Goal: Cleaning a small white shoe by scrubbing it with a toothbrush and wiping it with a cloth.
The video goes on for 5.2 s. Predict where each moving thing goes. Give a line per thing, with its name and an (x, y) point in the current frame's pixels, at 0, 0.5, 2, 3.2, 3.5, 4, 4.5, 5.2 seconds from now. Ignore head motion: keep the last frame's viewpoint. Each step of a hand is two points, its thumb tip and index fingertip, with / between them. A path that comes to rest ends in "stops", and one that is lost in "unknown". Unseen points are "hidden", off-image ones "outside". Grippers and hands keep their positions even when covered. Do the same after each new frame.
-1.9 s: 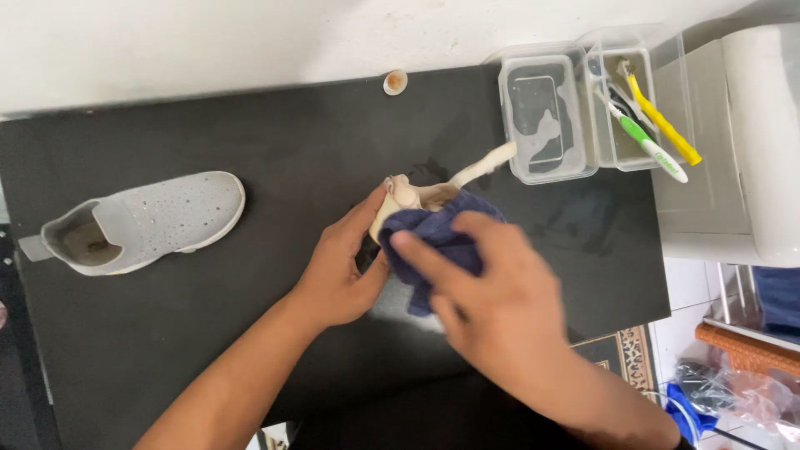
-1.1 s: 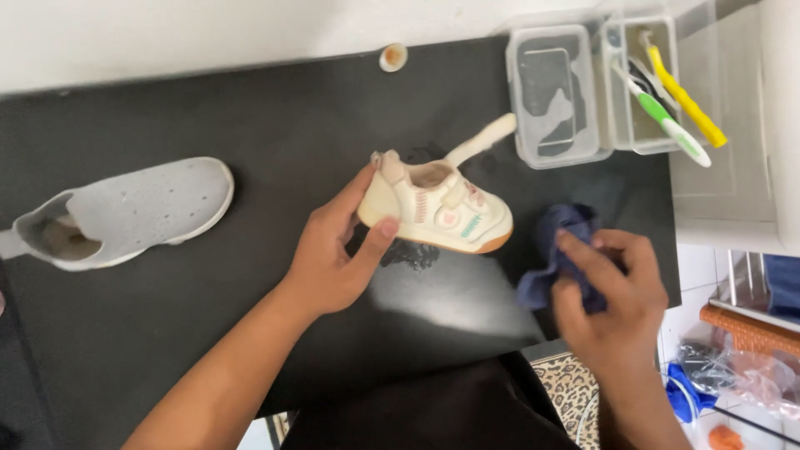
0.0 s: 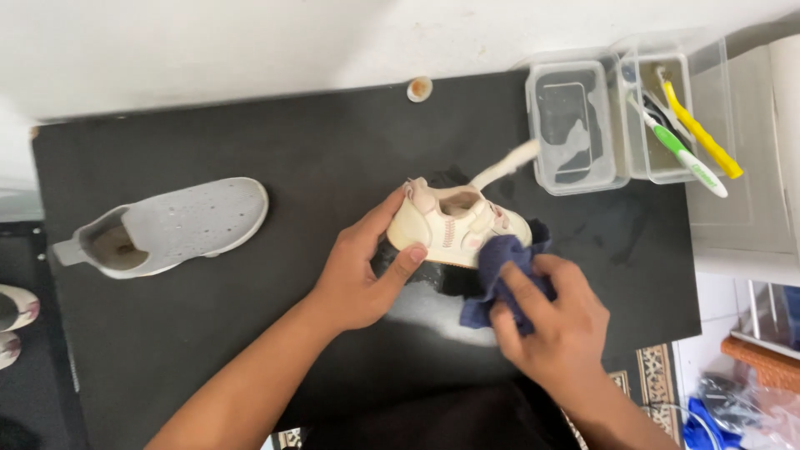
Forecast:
small white shoe: (456, 225) (458, 229) (462, 232) (473, 230) (472, 232) (465, 231) (460, 215) (454, 217)
dark blue cloth: (504, 278) (538, 258) (542, 255) (540, 253) (540, 254) (544, 250) (439, 282) (509, 238)
left hand: (420, 249)/(406, 185) (421, 252)/(410, 185) (425, 272)/(425, 200) (436, 228)/(418, 221) (437, 226)/(417, 226) (439, 277)/(429, 233) (423, 238)/(405, 175) (415, 251)/(420, 194)
right hand: (507, 295)/(506, 268) (539, 286)/(540, 258) (551, 261)/(548, 236) (553, 267)/(551, 235) (551, 267)/(552, 237) (555, 260)/(553, 231) (449, 297)/(446, 273) (506, 263)/(504, 221)

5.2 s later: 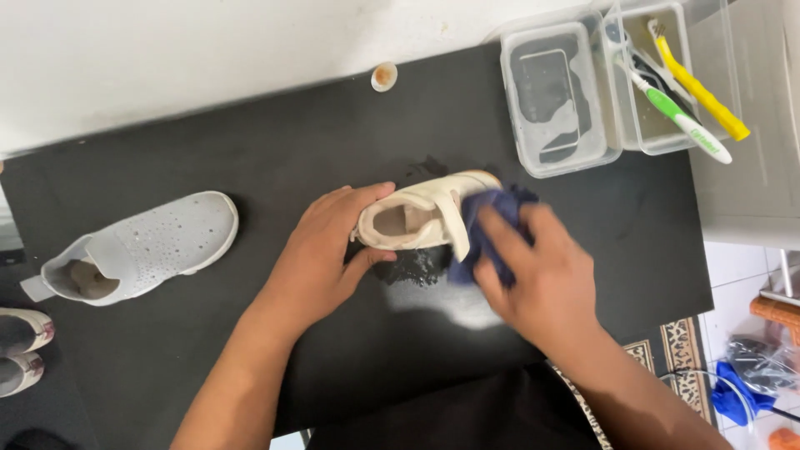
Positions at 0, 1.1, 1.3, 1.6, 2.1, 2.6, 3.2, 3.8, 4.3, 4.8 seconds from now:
small white shoe: (428, 212) (441, 240) (448, 233) (443, 232) (443, 234) (447, 226) (439, 228) (443, 232) (440, 232) (440, 241)
dark blue cloth: (490, 229) (511, 256) (485, 286) (400, 305) (533, 225) (400, 305) (557, 251) (564, 270) (605, 213) (605, 213)
left hand: (390, 252)/(388, 193) (415, 271)/(402, 196) (424, 267)/(395, 186) (389, 254)/(388, 186) (391, 245)/(392, 176) (393, 238)/(391, 180) (395, 243)/(379, 178) (399, 251)/(389, 191) (396, 253)/(390, 200) (406, 283)/(394, 234)
right hand: (489, 255)/(483, 212) (516, 280)/(516, 251) (491, 299)/(498, 271) (415, 317)/(412, 278) (550, 228)/(539, 203) (404, 315)/(409, 272) (583, 250)/(582, 211) (518, 303)/(529, 247) (609, 249)/(667, 206) (681, 232)/(681, 207)

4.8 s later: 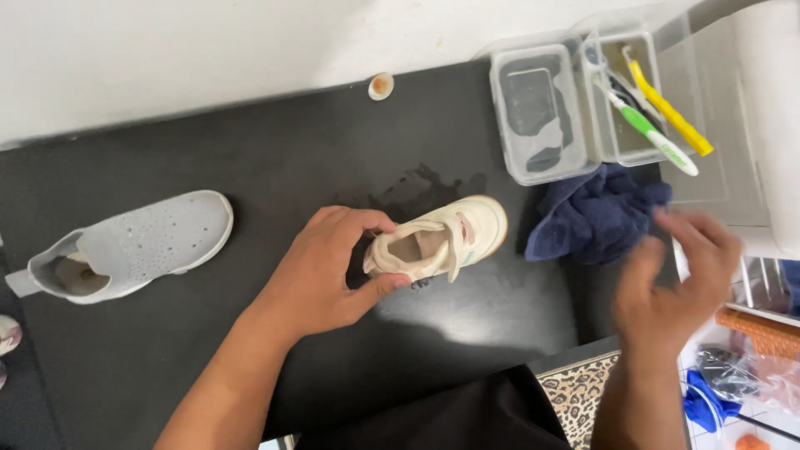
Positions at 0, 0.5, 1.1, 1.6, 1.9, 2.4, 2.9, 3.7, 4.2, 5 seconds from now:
small white shoe: (438, 241) (430, 241) (456, 236) (438, 247) (431, 239) (434, 238) (436, 238) (432, 239) (436, 245) (426, 223)
green and white toothbrush: (646, 129) (646, 129) (646, 129) (646, 129) (646, 129) (646, 129) (663, 109) (605, 176) (601, 164) (591, 185)
left hand: (405, 281)/(393, 234) (389, 255)/(376, 220) (474, 330)/(460, 290) (423, 276)/(407, 217) (423, 272)/(400, 218) (430, 280)/(403, 219) (408, 272)/(408, 217) (409, 275)/(406, 218) (425, 297)/(404, 222) (430, 273)/(401, 206)
right hand: (660, 236)/(659, 214) (546, 250)/(555, 234) (459, 294)/(487, 230) (535, 250)/(539, 258) (547, 249)/(622, 190) (645, 173)/(706, 141) (711, 131)/(703, 132) (626, 188)/(626, 182) (636, 176)/(633, 193) (625, 218)/(617, 193)

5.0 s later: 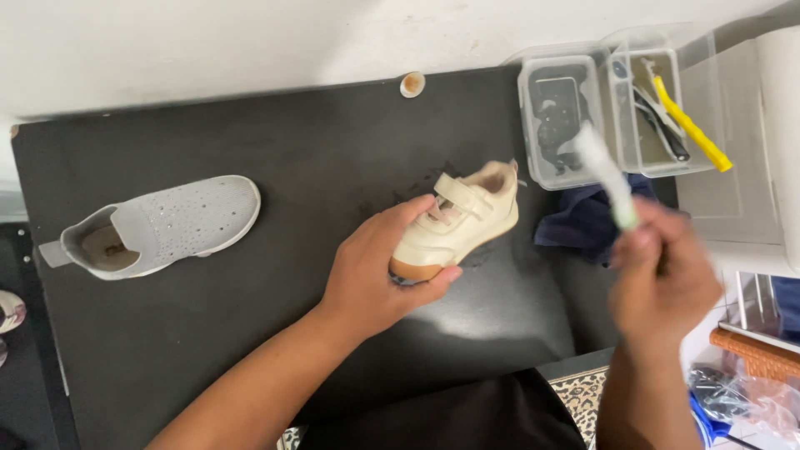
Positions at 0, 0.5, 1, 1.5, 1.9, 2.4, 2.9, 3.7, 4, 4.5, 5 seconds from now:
small white shoe: (454, 221) (453, 214) (453, 212) stops
green and white toothbrush: (616, 194) (498, 263) (503, 254) (500, 239) (475, 253) (507, 231) (495, 248) (497, 243) (512, 239) (477, 258) (497, 241)
left hand: (455, 271)/(431, 203) (453, 271)/(419, 192) (449, 264)/(422, 193) (438, 251)/(418, 187) (437, 255)/(423, 189) (434, 245)/(417, 182) (429, 246)/(416, 185) (434, 256)/(419, 186) (425, 249)/(416, 183) (427, 244)/(416, 181) (433, 257)/(424, 182)
right hand: (649, 228)/(640, 203) (520, 283)/(523, 278) (519, 269)/(521, 258) (511, 255)/(503, 246) (491, 272)/(485, 253) (516, 249)/(513, 245) (507, 266)/(503, 262) (508, 264)/(509, 246) (520, 256)/(527, 247) (487, 279)/(490, 267) (508, 260)/(511, 250)

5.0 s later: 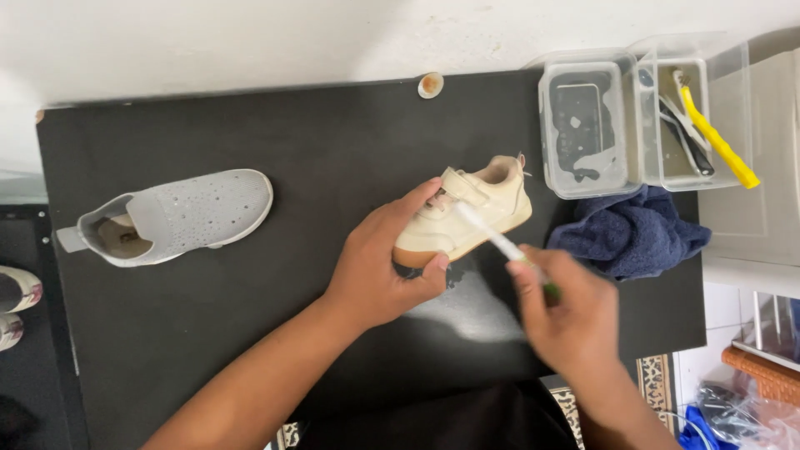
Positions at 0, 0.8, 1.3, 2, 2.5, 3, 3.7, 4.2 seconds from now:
green and white toothbrush: (508, 247) (518, 265) (495, 265) (532, 233) (514, 234) (517, 238) (489, 263) (510, 246)
right hand: (517, 268)/(521, 258) (527, 281)/(526, 264) (500, 285)/(505, 268) (543, 246)/(544, 241) (524, 252)/(524, 249) (525, 256)/(532, 248) (498, 283)/(501, 275) (517, 263)/(523, 262)

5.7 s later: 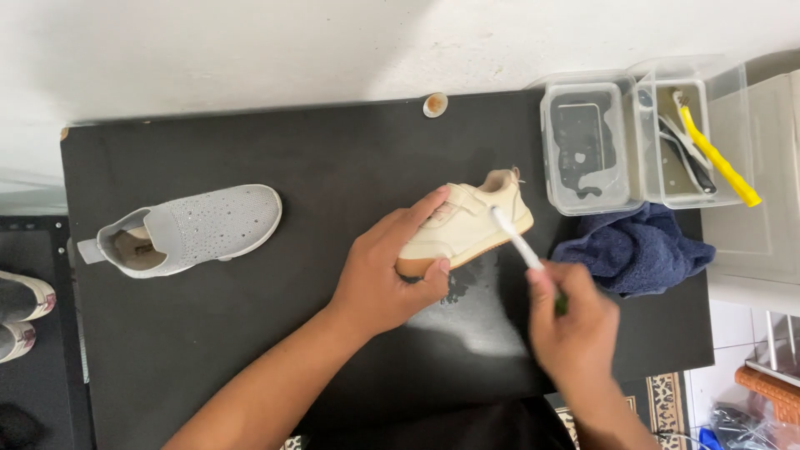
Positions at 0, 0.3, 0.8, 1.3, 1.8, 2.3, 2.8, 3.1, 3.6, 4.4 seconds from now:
green and white toothbrush: (530, 257) (546, 238) (541, 240) (653, 230) (710, 186) (711, 223) (610, 181) (623, 188) (655, 238) (513, 273)
left hand: (440, 262)/(443, 194) (447, 265)/(448, 193) (440, 257)/(444, 194) (440, 265)/(448, 200) (441, 267)/(450, 201) (441, 265)/(449, 200) (442, 268)/(451, 201) (440, 269)/(450, 201) (440, 265)/(445, 198) (458, 283)/(430, 191)
right hand: (536, 277)/(542, 274) (551, 255)/(551, 258) (544, 263)/(553, 265) (665, 258)/(663, 260) (730, 191)/(743, 229) (716, 244)/(715, 246) (611, 189)/(622, 182) (645, 194)/(651, 211) (670, 256)/(670, 249) (526, 290)/(529, 280)

